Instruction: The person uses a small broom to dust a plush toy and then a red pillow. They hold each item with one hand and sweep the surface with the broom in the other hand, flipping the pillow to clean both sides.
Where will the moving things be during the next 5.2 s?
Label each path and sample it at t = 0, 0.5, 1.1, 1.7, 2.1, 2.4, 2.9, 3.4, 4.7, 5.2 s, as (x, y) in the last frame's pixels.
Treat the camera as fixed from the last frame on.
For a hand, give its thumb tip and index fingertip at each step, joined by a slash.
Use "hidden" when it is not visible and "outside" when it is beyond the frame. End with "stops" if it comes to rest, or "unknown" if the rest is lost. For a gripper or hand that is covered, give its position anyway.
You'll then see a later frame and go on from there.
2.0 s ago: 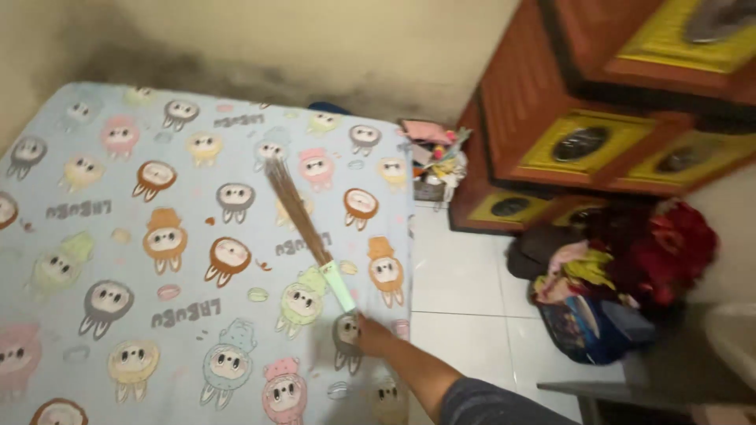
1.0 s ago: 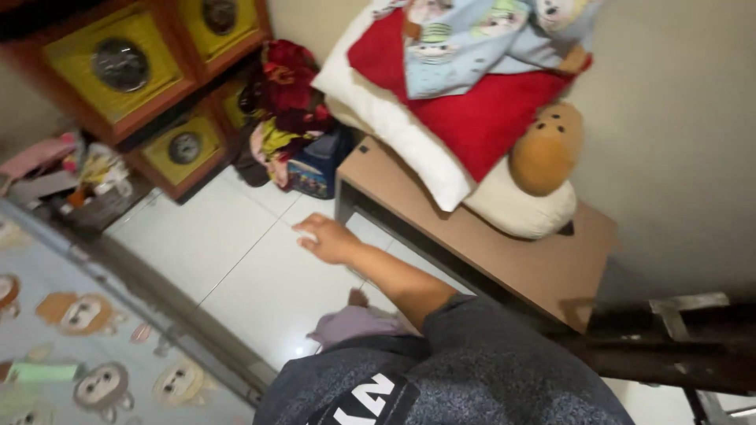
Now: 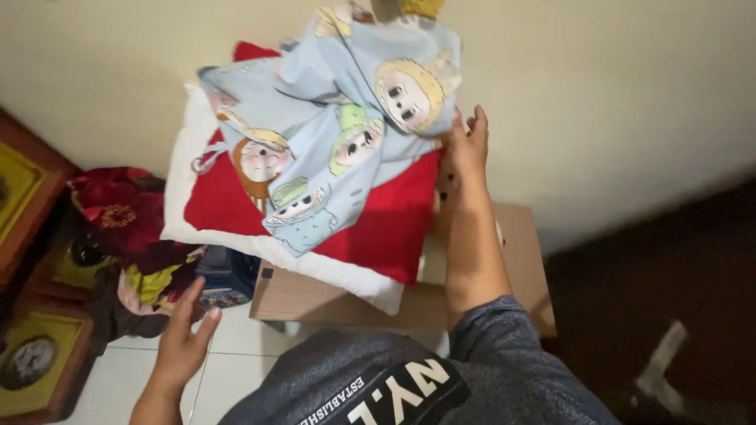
orange bubble tea plush toy: (445, 189) (456, 186) (578, 131) (202, 303) outside outside outside outside outside outside
left hand: (214, 314)/(200, 281) (247, 266)/(244, 229) (273, 267)/(278, 249) outside outside outside outside outside outside outside
right hand: (457, 112)/(479, 107) (437, 212)/(479, 187) (597, 208)/(614, 191) (272, 259)/(263, 259) outside outside outside outside outside outside

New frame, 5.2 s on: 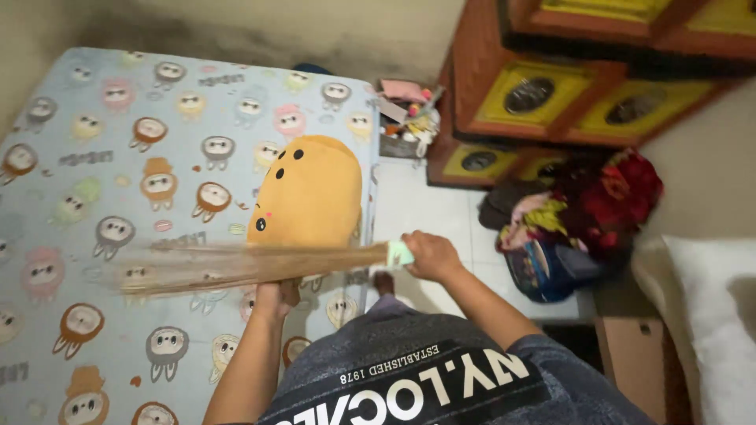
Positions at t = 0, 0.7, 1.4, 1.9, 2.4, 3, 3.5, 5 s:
small stick broom with mint green handle: (278, 263) (376, 214) (427, 175) (399, 193) (469, 133) (466, 122) (354, 156) (375, 164)
orange bubble tea plush toy: (306, 207) (344, 202) (376, 198) (371, 205) (394, 220) (359, 233) (343, 239) (310, 230)
left hand: (289, 252)/(284, 240) (340, 253)/(320, 235) (363, 261)/(333, 230) (343, 252)/(335, 236) (353, 270)/(364, 259) (321, 311)/(287, 249) (319, 288)/(300, 265) (296, 279)/(257, 261)
right hand: (409, 263)/(405, 242) (465, 264)/(470, 242) (489, 250)/(497, 228) (479, 264)/(484, 243) (459, 203)/(453, 210) (428, 217)/(426, 208) (423, 231)/(423, 202) (447, 236)/(452, 217)

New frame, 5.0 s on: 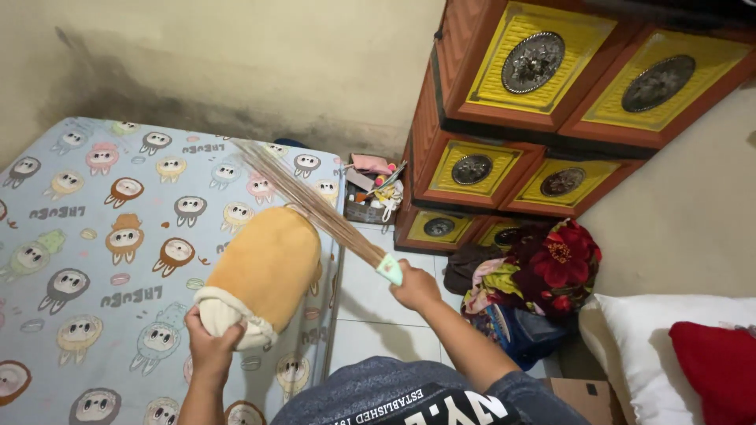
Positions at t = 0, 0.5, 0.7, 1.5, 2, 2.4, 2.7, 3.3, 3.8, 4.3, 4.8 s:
small stick broom with mint green handle: (328, 220) (333, 214) (255, 280) (293, 241) (297, 259) (224, 301) (321, 246) (317, 234) (320, 239) (306, 240) (282, 245)
orange bubble tea plush toy: (260, 277) (263, 274) (265, 269) (225, 277) (247, 277) (243, 274) (236, 283) (237, 285) (234, 290) (234, 292) (244, 296)
left hand: (240, 324)/(204, 306) (239, 327)/(212, 295) (250, 327)/(230, 290) (202, 319)/(167, 290) (212, 314)/(195, 303) (205, 313)/(185, 302) (202, 320)/(181, 303) (207, 317)/(182, 298) (205, 323)/(179, 299) (202, 325)/(179, 297) (214, 327)/(196, 294)
right hand: (393, 287)/(399, 270) (392, 285)/(399, 267) (366, 310)/(362, 290) (362, 316)/(366, 300) (374, 314)/(379, 299) (346, 329)/(346, 315) (373, 319)/(383, 303) (362, 317)/(370, 298) (369, 319)/(378, 303) (363, 318)/(369, 300) (348, 319)/(354, 299)

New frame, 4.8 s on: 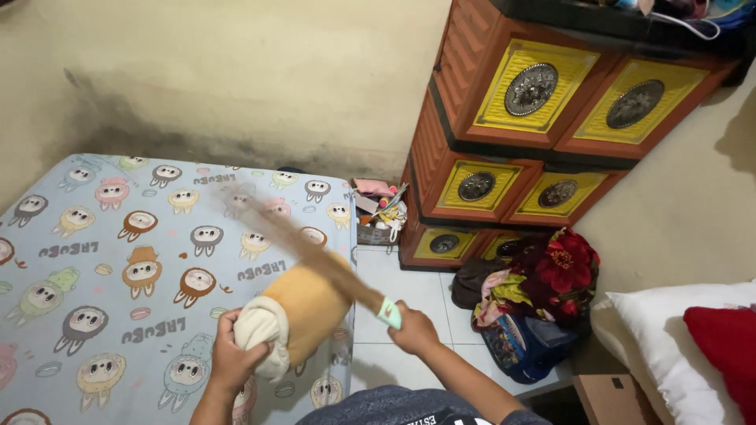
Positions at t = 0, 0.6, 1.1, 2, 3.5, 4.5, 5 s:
small stick broom with mint green handle: (321, 262) (393, 230) (405, 203) (305, 276) (245, 312) (326, 286) (389, 277)
orange bubble tea plush toy: (293, 313) (328, 310) (311, 311) (248, 294) (266, 294) (292, 327) (319, 337)
left hand: (268, 345)/(246, 314) (300, 351)/(308, 322) (238, 332)/(266, 317) (228, 344)/(185, 326) (245, 347)/(205, 317) (277, 374)/(242, 334) (300, 388)/(279, 349)
right hand: (391, 330)/(394, 311) (376, 296)/(379, 288) (375, 297)/(377, 284) (379, 323)/(392, 304) (367, 336)/(366, 318) (410, 347)/(409, 330) (446, 350)/(454, 338)

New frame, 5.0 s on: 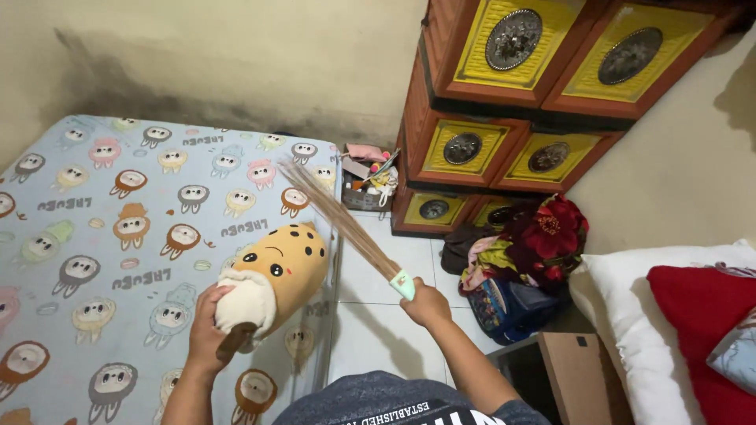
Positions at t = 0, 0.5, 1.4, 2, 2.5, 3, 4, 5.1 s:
small stick broom with mint green handle: (352, 231) (356, 248) (227, 285) (261, 279) (268, 286) (312, 260) (362, 227) (370, 246)
orange bubble tea plush toy: (272, 281) (284, 295) (279, 284) (284, 271) (275, 267) (270, 265) (284, 289) (299, 295)
left hand: (249, 325)/(232, 290) (264, 340)/(253, 302) (244, 327)/(216, 295) (248, 318)/(206, 283) (230, 312)/(225, 303) (231, 313)/(224, 296) (253, 324)/(227, 287) (269, 322)/(253, 287)
right hand: (403, 301)/(414, 291) (406, 311)/(415, 298) (362, 330)/(364, 311) (372, 322)/(375, 301) (373, 323)/(375, 301) (384, 319)/(388, 302) (402, 306)/(408, 294) (402, 316)/(407, 310)

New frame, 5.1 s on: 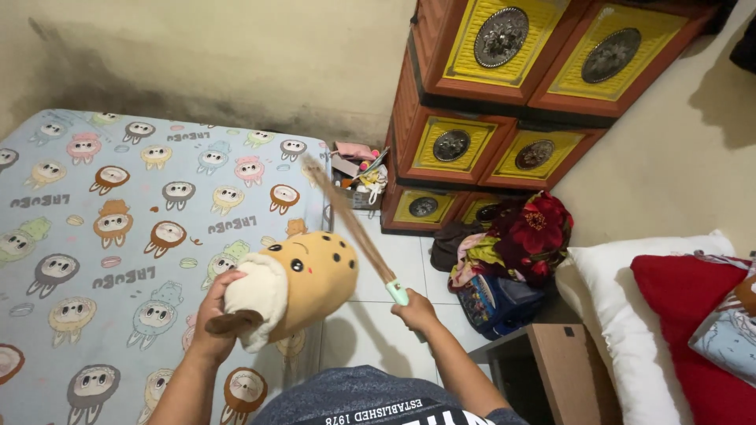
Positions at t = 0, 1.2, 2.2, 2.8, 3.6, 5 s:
small stick broom with mint green handle: (361, 240) (424, 170) (284, 264) (289, 266) (356, 236) (298, 239)
orange bubble tea plush toy: (291, 287) (314, 283) (272, 262) (270, 263) (262, 269) (269, 281)
left hand: (260, 314)/(244, 279) (250, 306)/(242, 278) (238, 306)/(222, 290) (243, 302)/(202, 273) (232, 303)/(196, 276) (244, 315)/(219, 277)
right hand: (394, 308)/(398, 303) (382, 288)/(385, 267) (390, 295)/(380, 279) (395, 298)/(387, 281) (408, 301)/(410, 284) (385, 319)/(381, 304)

